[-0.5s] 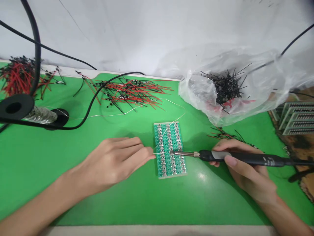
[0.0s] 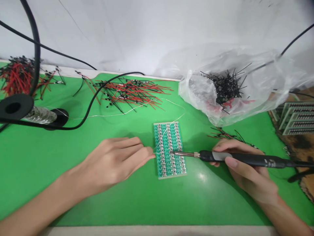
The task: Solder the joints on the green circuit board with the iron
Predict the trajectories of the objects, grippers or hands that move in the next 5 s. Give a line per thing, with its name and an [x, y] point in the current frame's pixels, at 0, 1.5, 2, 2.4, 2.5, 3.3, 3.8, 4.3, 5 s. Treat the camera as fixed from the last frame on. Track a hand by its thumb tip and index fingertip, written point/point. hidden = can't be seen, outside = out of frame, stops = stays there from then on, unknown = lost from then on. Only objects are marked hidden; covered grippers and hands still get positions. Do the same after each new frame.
black soldering iron: [231, 157] [229, 155] [231, 153] [236, 154] [236, 160] [232, 161] [231, 161] stops
right hand: [226, 158]/[218, 152] [222, 152]/[214, 149] [226, 147]/[216, 151] [232, 149]/[222, 149] [231, 159]/[219, 153] [226, 163]/[219, 155] [226, 163]/[219, 154] [226, 161]/[219, 153] [225, 157]/[218, 154]

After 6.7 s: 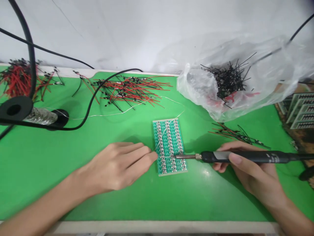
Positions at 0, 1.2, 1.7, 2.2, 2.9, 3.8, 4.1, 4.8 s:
left hand: [149, 161]/[155, 158] [149, 161]/[155, 158] [147, 159]/[154, 158] [146, 160]/[154, 159] [150, 162]/[156, 158] [147, 160]/[155, 158] [140, 153]/[151, 153] [145, 156]/[151, 153]

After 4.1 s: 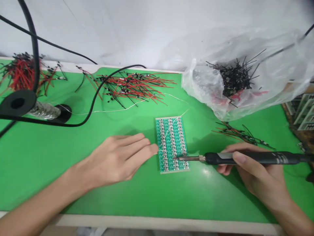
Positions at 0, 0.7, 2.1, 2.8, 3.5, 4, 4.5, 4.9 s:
black soldering iron: [235, 158] [237, 156] [251, 161] [243, 163] [239, 163] [239, 164] [239, 163] [242, 164]
thin silver solder wire: [169, 94] [169, 95] [175, 92] [172, 94] stops
left hand: [142, 150]/[153, 150] [147, 153]/[154, 150] [128, 124]/[130, 124] [152, 168]/[157, 169] [156, 169]/[157, 170] [155, 171]/[159, 171] [156, 169]/[158, 169] [157, 176]/[156, 181]
right hand: [231, 154]/[223, 152] [234, 151]/[226, 150] [248, 157]/[237, 156] [239, 161]/[229, 157] [237, 162]/[226, 155] [236, 161]/[227, 155] [235, 162]/[227, 156] [241, 163]/[231, 157]

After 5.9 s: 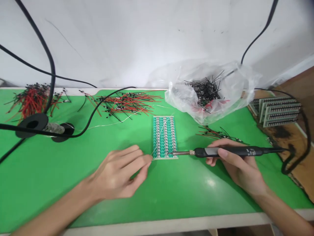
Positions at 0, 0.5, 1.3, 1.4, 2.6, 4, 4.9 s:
right hand: [220, 150]/[211, 148] [213, 152]/[206, 147] [212, 151]/[205, 147] [212, 152]/[205, 148] [212, 152]/[205, 149] stops

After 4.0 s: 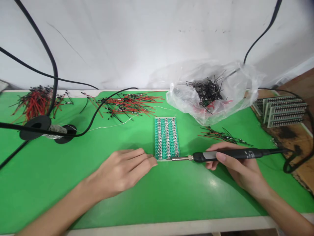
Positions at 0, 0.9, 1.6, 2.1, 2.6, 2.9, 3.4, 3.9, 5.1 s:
left hand: [150, 166]/[155, 162] [151, 166]/[156, 161] [148, 157]/[151, 156] [147, 155]/[150, 156] [148, 156]/[150, 158] stops

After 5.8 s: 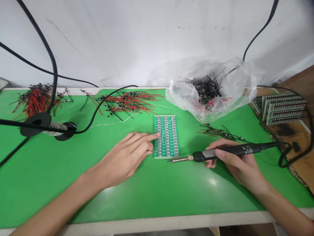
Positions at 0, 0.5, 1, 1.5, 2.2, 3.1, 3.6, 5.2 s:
black soldering iron: [218, 153] [217, 152] [218, 152] [217, 152] [219, 152] [218, 151] [218, 151] outside
right hand: [215, 151]/[208, 150] [215, 149]/[207, 149] [216, 151]/[209, 150] [216, 150]/[209, 149] [217, 150]/[209, 149] [215, 149]/[208, 149] [216, 148]/[208, 147] outside

